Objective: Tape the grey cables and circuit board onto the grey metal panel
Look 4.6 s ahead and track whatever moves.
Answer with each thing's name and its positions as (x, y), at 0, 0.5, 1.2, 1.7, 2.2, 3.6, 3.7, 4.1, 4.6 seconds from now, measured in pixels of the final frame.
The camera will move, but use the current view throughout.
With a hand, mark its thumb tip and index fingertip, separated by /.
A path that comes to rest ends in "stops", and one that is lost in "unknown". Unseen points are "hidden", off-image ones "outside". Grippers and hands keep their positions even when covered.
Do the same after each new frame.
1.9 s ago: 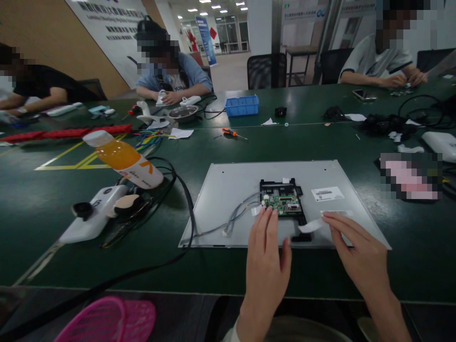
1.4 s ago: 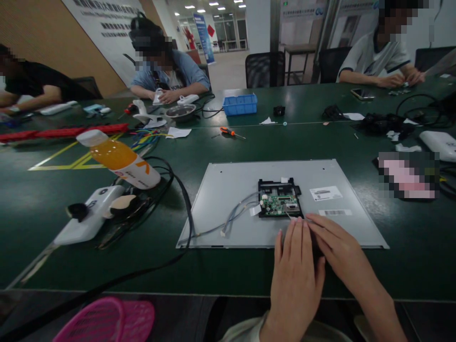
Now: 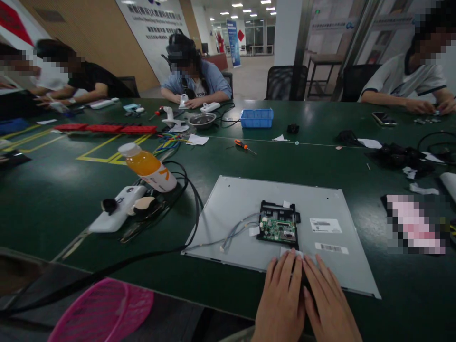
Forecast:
long white tape strip: (297, 254) (284, 258) (286, 257) (289, 267) (323, 250) hidden hidden (315, 267) (315, 267)
short white tape piece: (254, 231) (254, 231) (254, 231) (254, 231) (257, 230) (241, 214) (242, 213) (240, 210) (236, 211)
short white tape piece: (286, 204) (286, 204) (286, 204) (286, 204) (286, 204) (291, 203) (302, 200) (307, 206) (306, 205)
left hand: (294, 291)/(304, 260) (295, 292)/(302, 260) (297, 291)/(302, 259) (298, 293)/(303, 261) (247, 239)/(256, 231) (233, 214)/(237, 217) (233, 215)/(237, 217) (235, 217)/(239, 210) (288, 259)/(289, 236)
right hand: (303, 291)/(303, 262) (305, 290)/(301, 260) (307, 283)/(301, 258) (313, 260)/(306, 250) (343, 252)/(342, 244) (295, 204)/(290, 202) (302, 202)/(298, 199) (310, 210)/(304, 206) (307, 208)/(304, 201)

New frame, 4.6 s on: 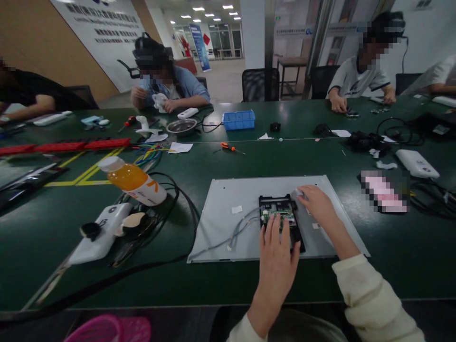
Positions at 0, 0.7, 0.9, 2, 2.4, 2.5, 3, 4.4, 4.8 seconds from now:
short white tape piece: (237, 209) (237, 209) (237, 209) (241, 205) (257, 199) stops
short white tape piece: (299, 194) (288, 193) (287, 193) (297, 193) (297, 193) (296, 193) (293, 194) (284, 196) (283, 197)
left hand: (293, 242)/(290, 221) (289, 243)/(285, 221) (289, 244)/(287, 221) (239, 206)/(245, 205) (256, 204)/(261, 200) (256, 204)/(260, 200) (258, 204)/(258, 199) (259, 204)/(260, 203) (259, 204)/(260, 203)
right hand: (300, 196)/(297, 190) (290, 191)/(284, 189) (288, 193)/(281, 190) (299, 195)/(294, 193) (299, 195)/(293, 193) (298, 195)/(293, 193) (295, 196)/(290, 195) (285, 198)/(279, 199) (283, 199)/(278, 199)

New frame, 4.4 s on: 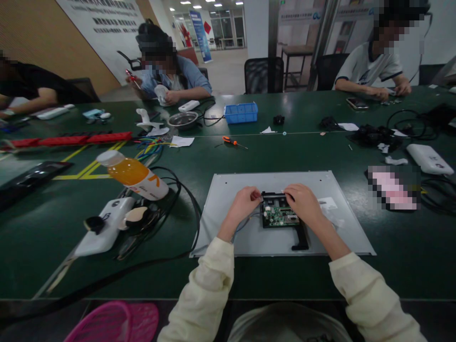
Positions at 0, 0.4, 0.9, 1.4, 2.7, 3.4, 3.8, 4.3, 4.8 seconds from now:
long white tape strip: (334, 221) (334, 221) (334, 221) (334, 221) (338, 232) (313, 248) (314, 248) (317, 253) (319, 258)
left hand: (261, 199)/(262, 199) (261, 200)/(262, 198) (259, 198)/(262, 193) (254, 182)/(255, 197) (277, 237)/(283, 245) (301, 257)/(305, 238) (310, 260)/(310, 238) (309, 264)/(312, 240) (306, 263)/(310, 239)
right hand: (287, 194)/(282, 194) (286, 195)/(280, 195) (285, 195)/(280, 195) (310, 199)/(306, 195) (343, 229)/(338, 223) (318, 237)/(312, 236) (317, 237)/(310, 234) (317, 241)/(309, 231) (317, 256)/(306, 236)

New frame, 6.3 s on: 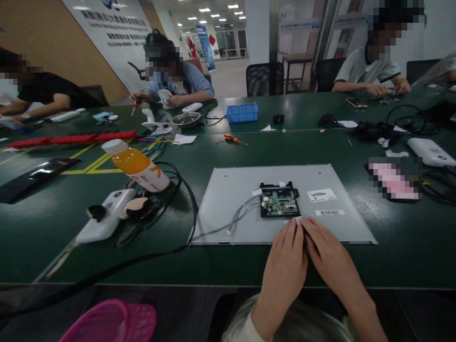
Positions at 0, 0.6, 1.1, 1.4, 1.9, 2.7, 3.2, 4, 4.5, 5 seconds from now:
long white tape strip: (298, 220) (298, 219) (297, 220) (298, 221) (303, 221) (324, 217) (328, 216) (339, 224) stops
short white tape piece: (282, 184) (282, 184) (282, 184) (282, 184) (282, 184) (282, 184) (282, 184) (289, 180) (317, 186) (317, 186)
left hand: (301, 250)/(304, 225) (300, 249)/(302, 224) (301, 248)/(302, 224) (300, 249)/(303, 225) (300, 250)/(303, 225) (302, 249)/(304, 224) (303, 250)/(303, 225) (303, 251)/(304, 227) (302, 250)/(303, 226) (272, 212)/(277, 208)
right hand: (308, 241)/(300, 223) (308, 241)/(299, 222) (309, 240)/(299, 221) (309, 241)/(299, 222) (311, 240)/(303, 221) (340, 220)/(333, 210) (336, 211)/(330, 199) (293, 179)/(288, 178) (314, 201)/(306, 192) (298, 226)/(291, 211)

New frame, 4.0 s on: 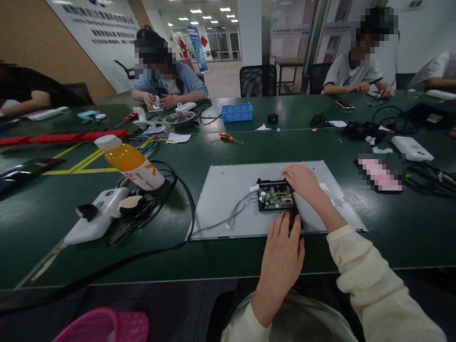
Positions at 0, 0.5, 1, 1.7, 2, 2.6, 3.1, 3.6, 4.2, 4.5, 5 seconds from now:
short white tape piece: (254, 188) (254, 188) (254, 188) (254, 185) (254, 186) (247, 187) (245, 188) stops
short white tape piece: (285, 175) (311, 179) (311, 179) (311, 179) (311, 179) (311, 179) (311, 179) (311, 179) (310, 179) (308, 177) (281, 181)
left hand: (300, 240)/(301, 218) (299, 240)/(300, 218) (270, 204)/(275, 200) (256, 186)/(254, 186) (257, 186)/(256, 185) (246, 185)/(247, 186) (258, 188)/(258, 177) (293, 218)/(288, 199) (293, 220)/(288, 201) unknown
right hand: (289, 174)/(283, 174) (309, 194)/(301, 186) (295, 217)/(287, 204) (294, 221)/(287, 205) (295, 221)/(287, 206) (295, 221)/(287, 205) (295, 221)/(287, 205) (312, 204)/(306, 193) (312, 181)/(311, 181) (309, 177)/(307, 179) (284, 180)/(282, 183)

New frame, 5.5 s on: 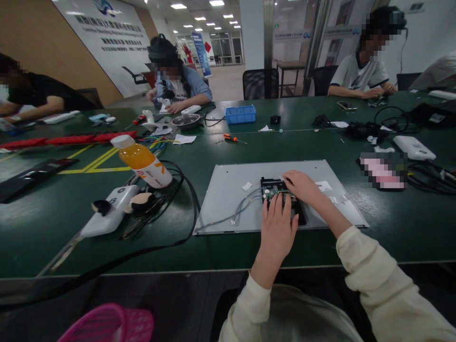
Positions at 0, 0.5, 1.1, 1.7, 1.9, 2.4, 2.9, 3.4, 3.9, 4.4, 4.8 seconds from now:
right hand: (287, 179)/(281, 179) (305, 203)/(298, 193) (287, 216)/(279, 201) (288, 216)/(279, 201) (288, 216)/(280, 201) (293, 216)/(286, 203) (302, 217)/(291, 211) (294, 217)/(304, 233) (292, 219)/(301, 236) (290, 221)/(300, 236) (294, 217)/(292, 206)

